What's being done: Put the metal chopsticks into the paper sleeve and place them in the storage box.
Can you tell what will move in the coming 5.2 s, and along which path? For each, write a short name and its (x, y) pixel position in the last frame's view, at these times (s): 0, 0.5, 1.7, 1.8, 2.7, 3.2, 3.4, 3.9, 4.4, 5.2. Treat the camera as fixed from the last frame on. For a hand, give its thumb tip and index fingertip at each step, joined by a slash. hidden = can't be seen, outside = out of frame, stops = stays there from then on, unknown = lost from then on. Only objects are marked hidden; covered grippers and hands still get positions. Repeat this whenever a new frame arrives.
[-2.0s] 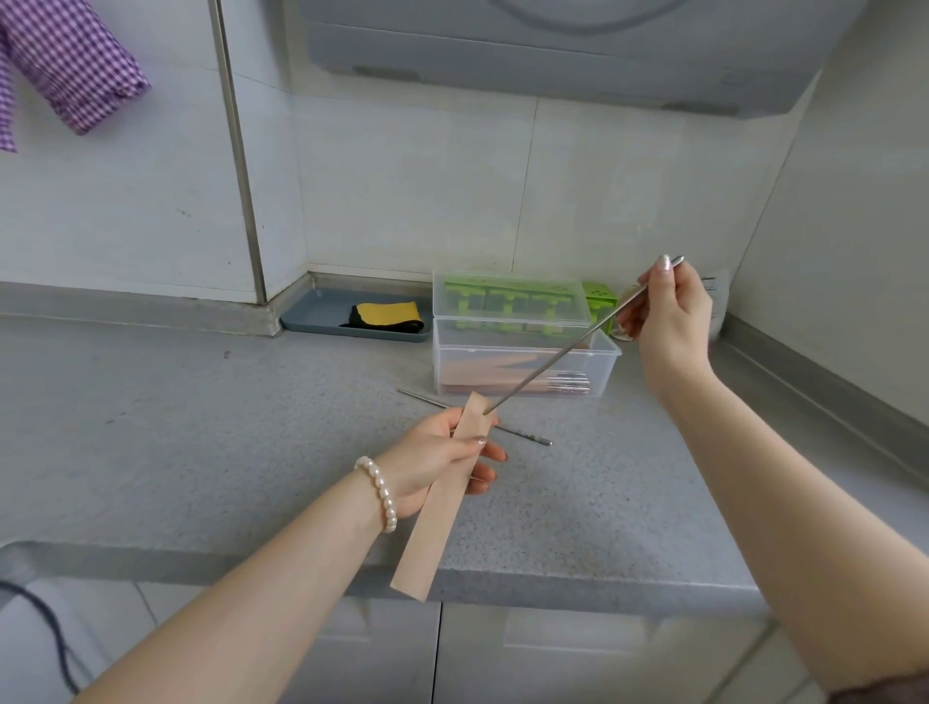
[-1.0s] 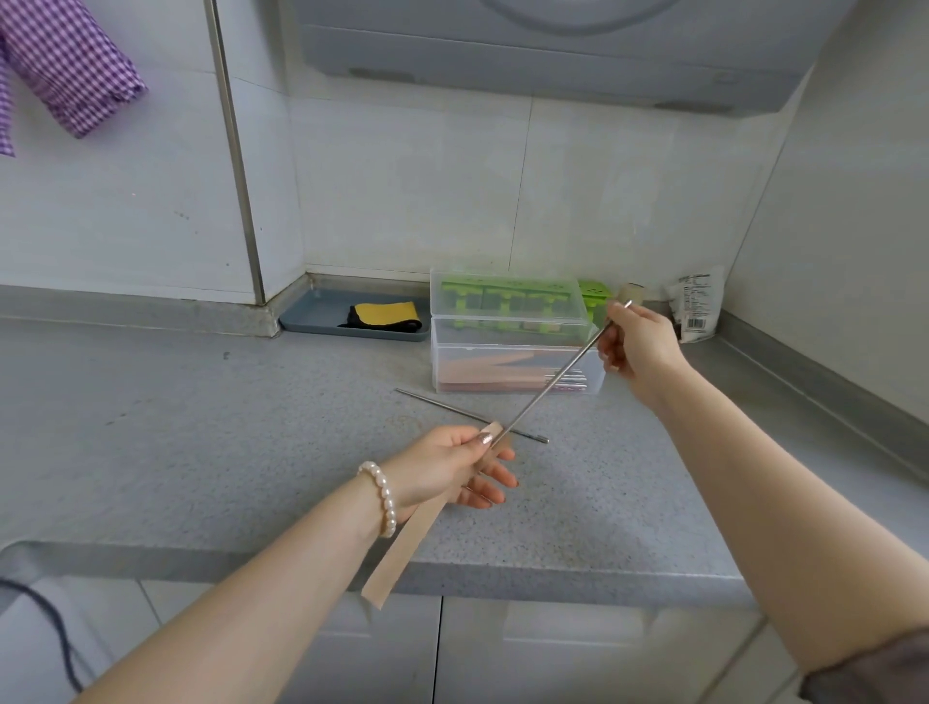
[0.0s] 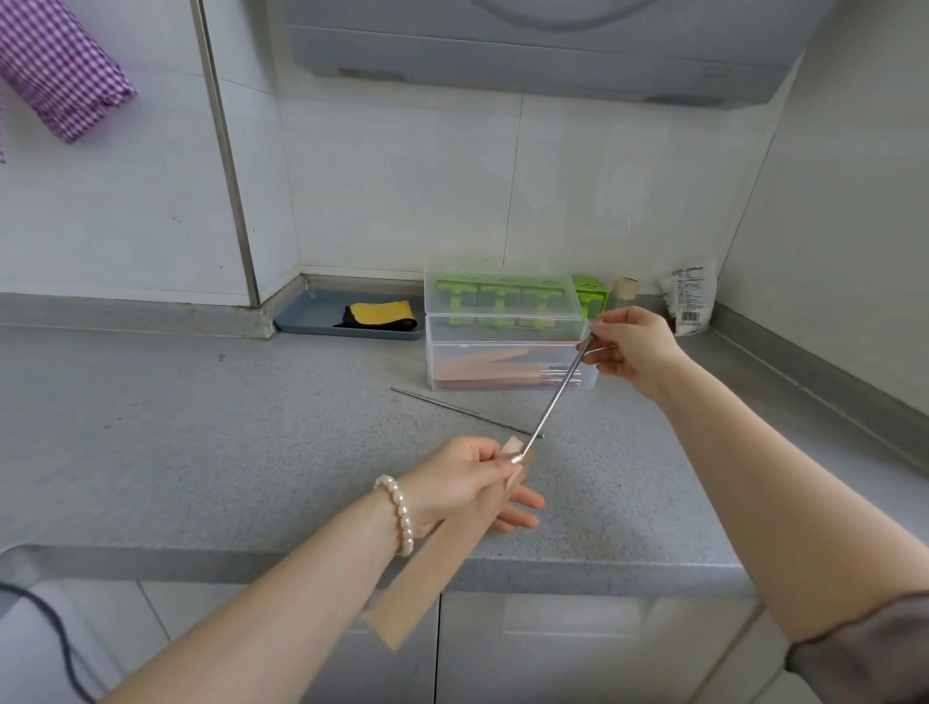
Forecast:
brown paper sleeve: (449, 544) (471, 543) (441, 508) (437, 502) (439, 500) (449, 504) (452, 507) (442, 512) (430, 521) (437, 522)
metal chopstick: (556, 398) (551, 396) (462, 392) (470, 388) (525, 408) (540, 410) (537, 410) (523, 418) (508, 423) (508, 412)
metal chopstick: (467, 412) (467, 412) (468, 408) (497, 399) (602, 353) (574, 372) (545, 391) (520, 411) (503, 419) (505, 408)
left hand: (517, 460)/(519, 480) (519, 442)/(532, 468) (464, 455)/(473, 434) (467, 449)/(475, 427) (488, 465)/(489, 461) (496, 469)/(500, 464) (501, 467)/(505, 463) (491, 470)/(497, 472) (488, 450)/(498, 463) (482, 436)/(497, 454)
right hand: (590, 328)/(601, 325) (570, 320)/(583, 343) (531, 420)/(533, 426) (543, 404)/(538, 416) (676, 268)/(662, 298) (627, 288)/(618, 317) (571, 337)/(557, 358) (540, 379)/(519, 399) (514, 388)/(500, 405) (524, 378)/(513, 401)

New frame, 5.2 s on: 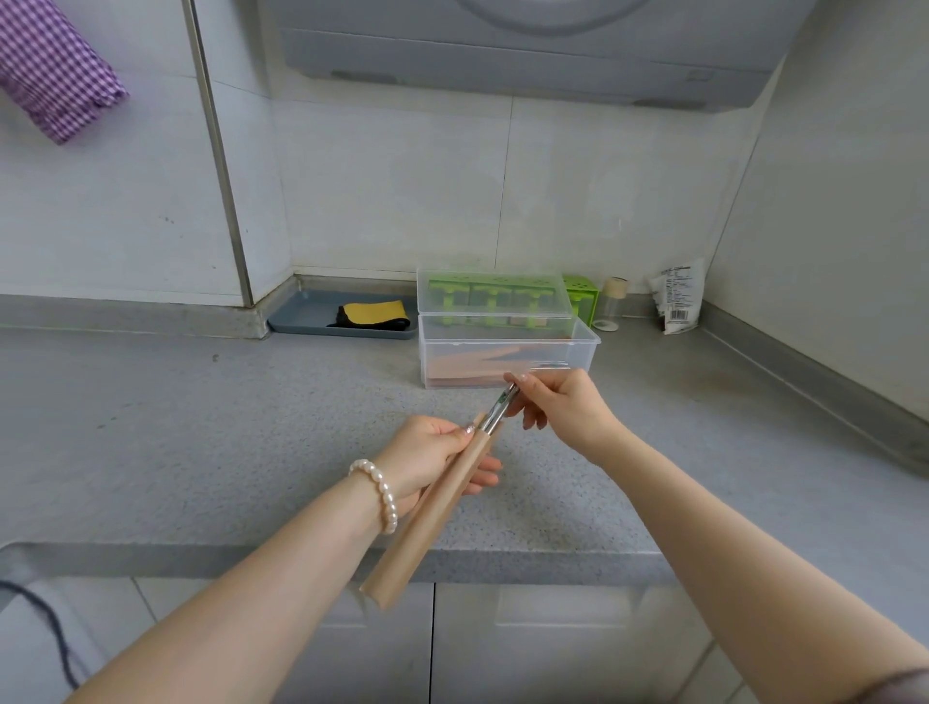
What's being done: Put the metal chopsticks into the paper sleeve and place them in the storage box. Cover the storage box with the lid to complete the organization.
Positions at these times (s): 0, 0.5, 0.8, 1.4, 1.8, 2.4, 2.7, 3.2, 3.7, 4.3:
brown paper sleeve: (430, 515) (500, 412) (536, 384) (518, 338) (507, 282) (459, 411) stops
metal chopstick: (499, 408) (585, 363) (619, 367) (601, 346) (572, 310) hidden hidden hidden hidden hidden
metal chopstick: (496, 404) (583, 359) (619, 362) (601, 342) (572, 307) hidden hidden hidden hidden hidden
clear plastic storage box with hinged lid: (504, 347) (504, 347) (504, 347) (504, 347) (504, 347) (502, 344) (504, 354) (486, 397) stops
left hand: (474, 431)/(489, 449) (459, 397)/(465, 425) (461, 410)/(470, 399) (442, 352)/(440, 352) (437, 298)/(441, 316) (438, 341)/(435, 342) (422, 347)/(424, 351) (401, 362)/(381, 345) (365, 285)/(385, 316) (395, 370)/(402, 328)
right hand: (515, 374)/(504, 398) (603, 355)/(593, 349) (637, 363)/(630, 359) (626, 344)/(625, 341) (600, 301)/(591, 309) (580, 333)/(588, 358) (585, 349)/(591, 364) (592, 331)/(588, 337) (616, 317)/(580, 338) (581, 367)/(579, 363)

